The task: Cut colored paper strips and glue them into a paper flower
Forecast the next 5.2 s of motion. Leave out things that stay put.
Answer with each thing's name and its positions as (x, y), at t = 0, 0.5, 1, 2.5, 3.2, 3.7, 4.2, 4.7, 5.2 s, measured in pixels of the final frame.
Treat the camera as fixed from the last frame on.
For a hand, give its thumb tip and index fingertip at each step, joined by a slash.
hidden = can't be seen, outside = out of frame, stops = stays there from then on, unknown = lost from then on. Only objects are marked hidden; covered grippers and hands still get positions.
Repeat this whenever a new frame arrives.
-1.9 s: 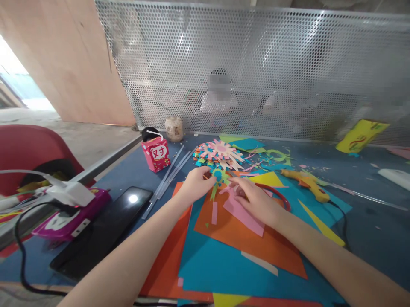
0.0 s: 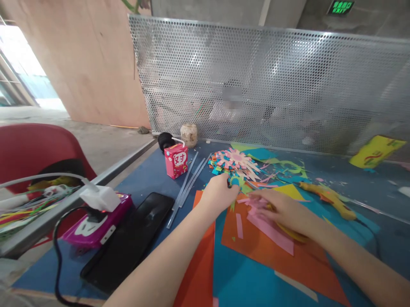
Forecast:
green and blue paper flower: (236, 182) (238, 186) (238, 196) hidden hidden (232, 200) stops
yellow hot glue gun: (328, 195) (328, 195) (328, 195) (328, 195) (333, 183) (327, 182) (320, 180) (309, 177) (306, 178)
left hand: (232, 187)/(230, 190) (232, 190)/(230, 192) (232, 193)/(229, 185) (243, 197)/(255, 190) (237, 184)/(244, 186) (250, 178)/(247, 179) (249, 174)/(245, 175) stops
right hand: (255, 207)/(247, 197) (259, 211)/(249, 203) (267, 207)/(248, 200) unknown

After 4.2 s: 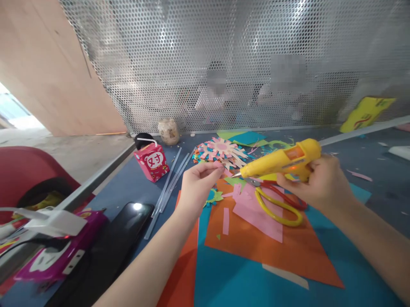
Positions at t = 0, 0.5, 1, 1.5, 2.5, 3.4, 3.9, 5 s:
pink paper strip: (226, 172) (225, 173) (223, 171) (223, 171) (224, 171) (225, 170) (225, 171) (248, 181)
yellow hot glue gun: (302, 160) (281, 163) (281, 163) (280, 163) (275, 161) (306, 156) (306, 165) (312, 168)
left hand: (225, 166)/(223, 168) (226, 167)/(223, 168) (225, 166)/(222, 169) (224, 166)/(222, 168) (226, 165)/(222, 170) (231, 168)/(223, 170) (229, 168)/(223, 170) (216, 190)/(208, 178)

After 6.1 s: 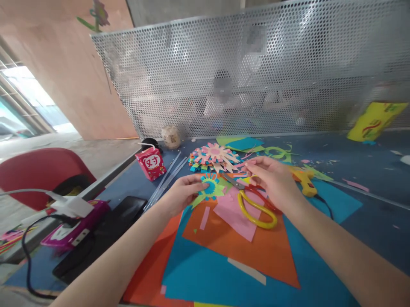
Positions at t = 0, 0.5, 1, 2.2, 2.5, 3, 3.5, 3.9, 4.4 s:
green and blue paper flower: (209, 188) (204, 185) (207, 190) (205, 191) (208, 192) (208, 193) (197, 188) (201, 192) (201, 193)
pink paper strip: (243, 165) (238, 172) (234, 174) (237, 176) (240, 177) (241, 184) (244, 212) (236, 209) (235, 210)
left hand: (211, 185)/(206, 181) (208, 187)/(203, 184) (211, 190)/(205, 188) (216, 198)/(208, 185) (218, 198)/(210, 184) (212, 201)/(216, 196) (199, 203)/(203, 197) (201, 203)/(214, 201) (199, 203)/(212, 203)
right hand: (244, 164)/(247, 167) (241, 168)/(246, 172) (236, 173)/(242, 176) (236, 178)/(239, 180) (240, 177)/(242, 178) (246, 186)/(242, 184) (253, 219)/(244, 213) (242, 213)/(234, 216) (241, 214)/(232, 211)

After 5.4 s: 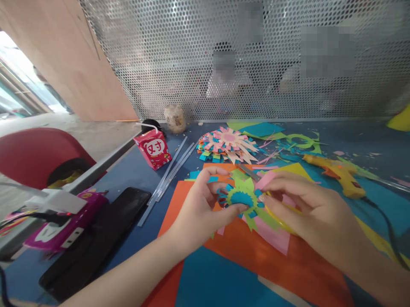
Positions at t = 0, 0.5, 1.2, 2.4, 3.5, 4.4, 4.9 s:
green and blue paper flower: (242, 200) (241, 198) (254, 217) (255, 215) (240, 198) (248, 210) (248, 195)
pink paper strip: (268, 178) (267, 181) (291, 236) (294, 234) (273, 189) (280, 186) (280, 189)
left hand: (247, 206)/(227, 177) (243, 204)/(227, 178) (241, 234)/(247, 236) (237, 219)/(246, 229) (244, 203)/(228, 178) (240, 212)/(257, 209) (231, 196)/(237, 173)
right hand: (263, 195)/(259, 194) (263, 194)/(258, 194) (278, 219)/(267, 221) (284, 218)/(266, 222) (265, 193)/(261, 194) (279, 214)/(270, 219) (271, 190)/(270, 193)

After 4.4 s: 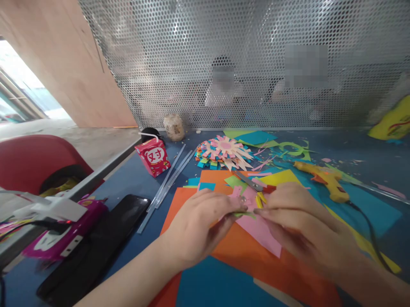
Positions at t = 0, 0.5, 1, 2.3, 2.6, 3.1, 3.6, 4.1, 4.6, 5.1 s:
green and blue paper flower: (242, 213) (242, 200) (241, 197) (242, 196) (241, 196) (242, 197) (242, 196) (243, 194) (242, 195) (254, 184)
pink paper strip: (270, 191) (270, 194) (270, 186) (266, 182) (265, 182) (264, 182) (266, 181) (267, 181) (265, 181) (271, 173)
left hand: (235, 215)/(250, 212) (227, 201)/(232, 180) (221, 192)/(221, 168) (228, 191)/(217, 169) (223, 185)/(211, 171) (229, 194)/(214, 175) (224, 190)/(216, 171) (226, 190)/(213, 165) (224, 189)/(214, 167) (212, 183)/(205, 159)
right hand: (270, 217)/(261, 221) (263, 195)/(262, 198) (259, 190)/(259, 192) (256, 188)/(257, 189) (256, 189)/(257, 190) (254, 187)/(255, 190) (255, 188)/(257, 191) (255, 185)/(258, 188) (255, 188)/(258, 189) (261, 179)/(264, 178)

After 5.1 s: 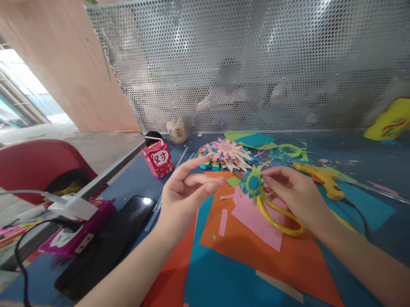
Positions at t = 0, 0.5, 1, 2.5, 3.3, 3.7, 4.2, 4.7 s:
green and blue paper flower: (254, 183) (248, 181) hidden (223, 185) (218, 180) stops
yellow hot glue gun: (322, 177) (322, 177) (322, 177) (309, 167) (266, 165) (264, 166) stops
left hand: (216, 180)/(209, 159) (194, 214)/(232, 210) (244, 199)/(250, 210) (228, 188)/(224, 188) (216, 183)/(215, 184) stops
right hand: (260, 178)/(263, 177) (261, 178)/(262, 177) (274, 185)/(273, 185) (308, 160)/(327, 173) (267, 179)/(272, 171) (266, 182)/(270, 177) stops

